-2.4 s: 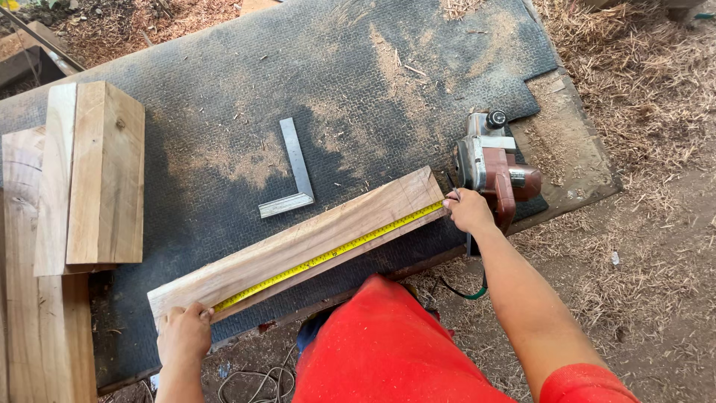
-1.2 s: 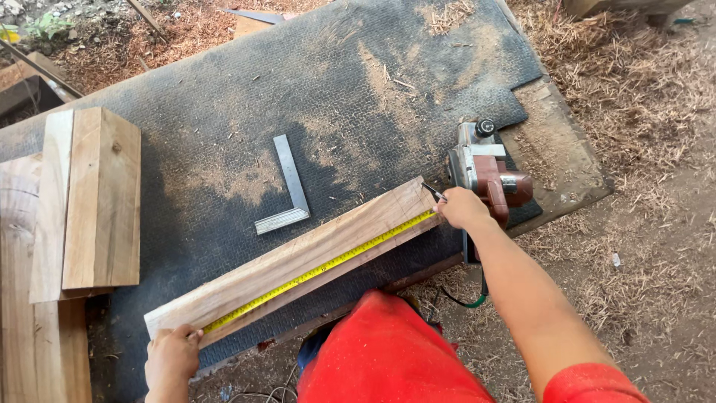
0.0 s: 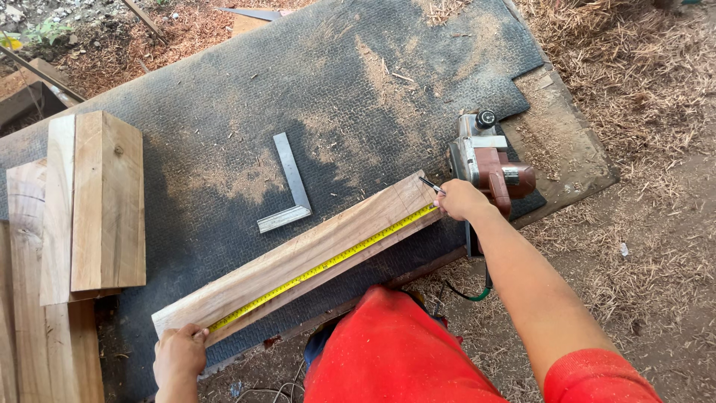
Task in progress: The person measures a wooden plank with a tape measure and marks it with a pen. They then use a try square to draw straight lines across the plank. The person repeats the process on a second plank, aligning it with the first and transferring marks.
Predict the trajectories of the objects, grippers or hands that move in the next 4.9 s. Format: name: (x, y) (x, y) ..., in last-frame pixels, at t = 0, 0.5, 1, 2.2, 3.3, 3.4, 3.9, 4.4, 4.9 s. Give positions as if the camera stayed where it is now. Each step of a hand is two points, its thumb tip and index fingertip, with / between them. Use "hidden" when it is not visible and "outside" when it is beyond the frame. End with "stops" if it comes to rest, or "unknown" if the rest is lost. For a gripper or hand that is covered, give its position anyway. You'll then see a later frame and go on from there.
yellow tape measure: (321, 268) (328, 261) (335, 263) (295, 289) (288, 287) (287, 287) (281, 287) (281, 287) (288, 282)
black and silver pen: (432, 186) (436, 184) (467, 174) hidden (222, 348) (222, 348) (220, 349) (220, 346) (253, 332)
left hand: (205, 330)/(201, 333) (202, 328)/(195, 329) (183, 346)/(175, 348) (181, 355)/(179, 354) stops
right hand: (436, 201)/(441, 207) (436, 199)/(448, 197) (460, 192)/(466, 194) unknown

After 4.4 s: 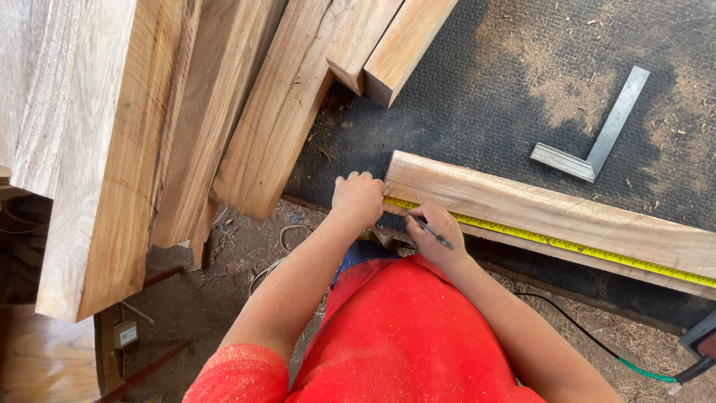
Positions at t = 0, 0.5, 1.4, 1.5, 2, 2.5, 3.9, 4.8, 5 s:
yellow tape measure: (537, 237) (549, 239) (502, 257) (502, 262) (536, 237) (543, 232) (523, 241) (516, 242) (517, 242)
black and silver pen: (432, 232) (473, 248) (522, 266) (536, 267) (568, 271) (574, 265) (551, 259) (547, 261) (546, 261)
left hand: (374, 200)/(376, 194) (378, 201)/(378, 195) (520, 272)/(519, 234) (526, 254)/(529, 210) (405, 151)/(503, 116) (382, 150)/(473, 117) (364, 154)/(456, 135) (362, 165)/(397, 225) (363, 166)/(399, 229)
right hand: (409, 218)/(415, 216) (444, 235)/(447, 227) (507, 262)/(506, 255) (519, 261)/(520, 259) (558, 251)/(558, 246) (562, 247)/(564, 243) (536, 248)/(542, 246) (530, 248)/(536, 251) (531, 249)/(537, 252)

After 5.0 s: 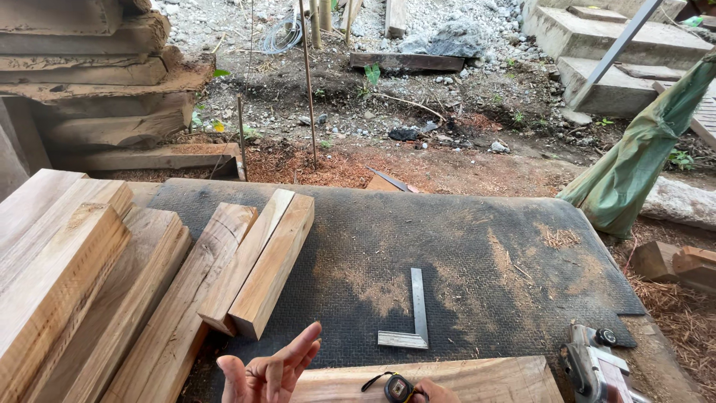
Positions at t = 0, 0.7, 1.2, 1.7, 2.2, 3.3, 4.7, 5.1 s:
yellow tape measure: (398, 388) (397, 387) (398, 384) (406, 366) (402, 360) (383, 395) (376, 366) (385, 366)
black and silver pen: (425, 396) (425, 399) (426, 399) (439, 387) (434, 380) outside (400, 397) (401, 398)
left hand: (226, 349)/(266, 395) (223, 350)/(265, 394) (226, 351)/(265, 395) (239, 342)/(278, 348) (284, 364)/(286, 358) outside/(348, 351) (242, 371)/(231, 374) (245, 370)/(236, 368)
right hand: (410, 390)/(416, 391) (413, 391)/(416, 388) (414, 391)/(417, 387) (424, 374)/(426, 368) (418, 367)/(421, 363) (405, 392)/(402, 390) (397, 390)/(409, 363) (401, 391)/(415, 367)

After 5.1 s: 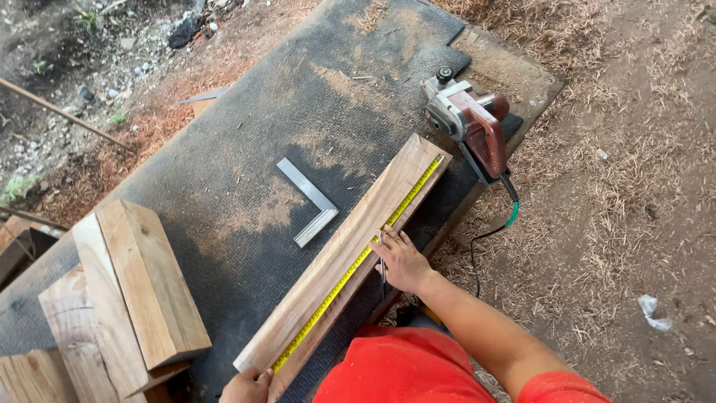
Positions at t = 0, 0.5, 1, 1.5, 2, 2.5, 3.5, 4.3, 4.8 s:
black and silver pen: (383, 271) (383, 267) (384, 264) (384, 262) (385, 262) (385, 261) (385, 260) (397, 262) (391, 262)
left hand: (270, 370)/(263, 375) (269, 369)/(263, 373) (270, 367)/(264, 369) (271, 367)/(265, 369) (271, 365)/(266, 370) (272, 366)/(267, 369) (273, 364)/(269, 368) (263, 379)/(255, 384) (261, 391)/(255, 396)

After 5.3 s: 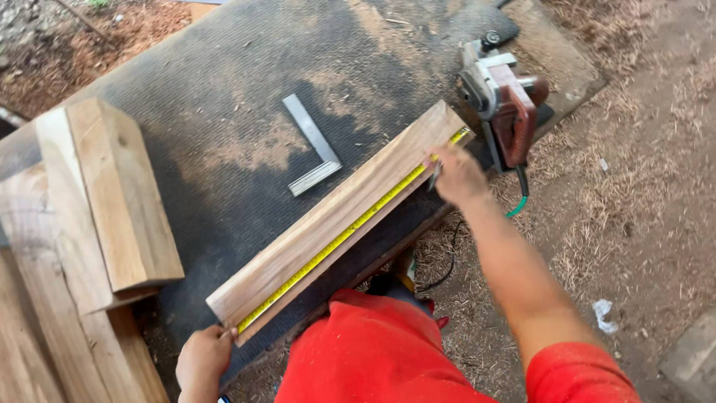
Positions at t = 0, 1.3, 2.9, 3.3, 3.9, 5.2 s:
yellow tape measure: (349, 232) (371, 217) (342, 230) (320, 245) (301, 253) (299, 241)
black and silver pen: (435, 176) (466, 106) hidden hidden (275, 303) (273, 309)
left hand: (234, 329)/(226, 334) (236, 330)/(226, 341) (229, 326)/(221, 330) (227, 328)/(220, 331) (217, 334)/(213, 334) (221, 334)/(219, 332)
right hand: (428, 160)/(437, 146) (475, 120)/(480, 126) unknown

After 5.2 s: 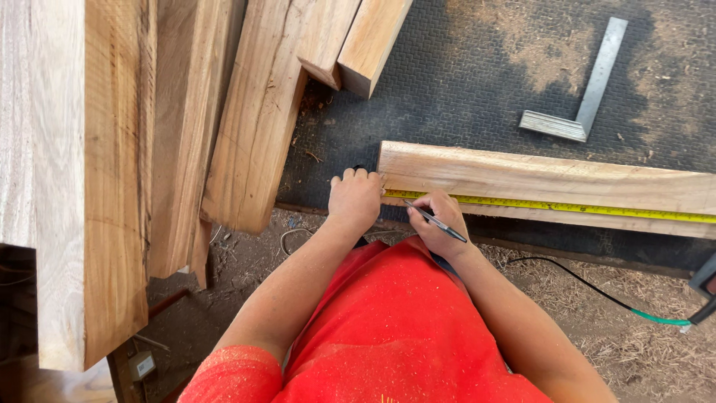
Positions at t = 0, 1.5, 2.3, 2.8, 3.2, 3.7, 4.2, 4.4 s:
yellow tape measure: (537, 205) (405, 175) (346, 192) stops
black and silver pen: (436, 222) (631, 221) (607, 209) (541, 265) (516, 232) stops
metal try square: (592, 95) (592, 95) (513, 150) (426, 190) (427, 175) stops
left hand: (373, 192)/(371, 186) (390, 190)/(355, 167) (447, 224)/(446, 188) (465, 258)/(486, 229) (464, 239)/(477, 211) (458, 237)/(469, 207) stops
right hand: (411, 211)/(418, 209) (621, 196)/(622, 184) (564, 186)/(586, 166) (495, 241)/(488, 237) (483, 223)/(476, 220) stops

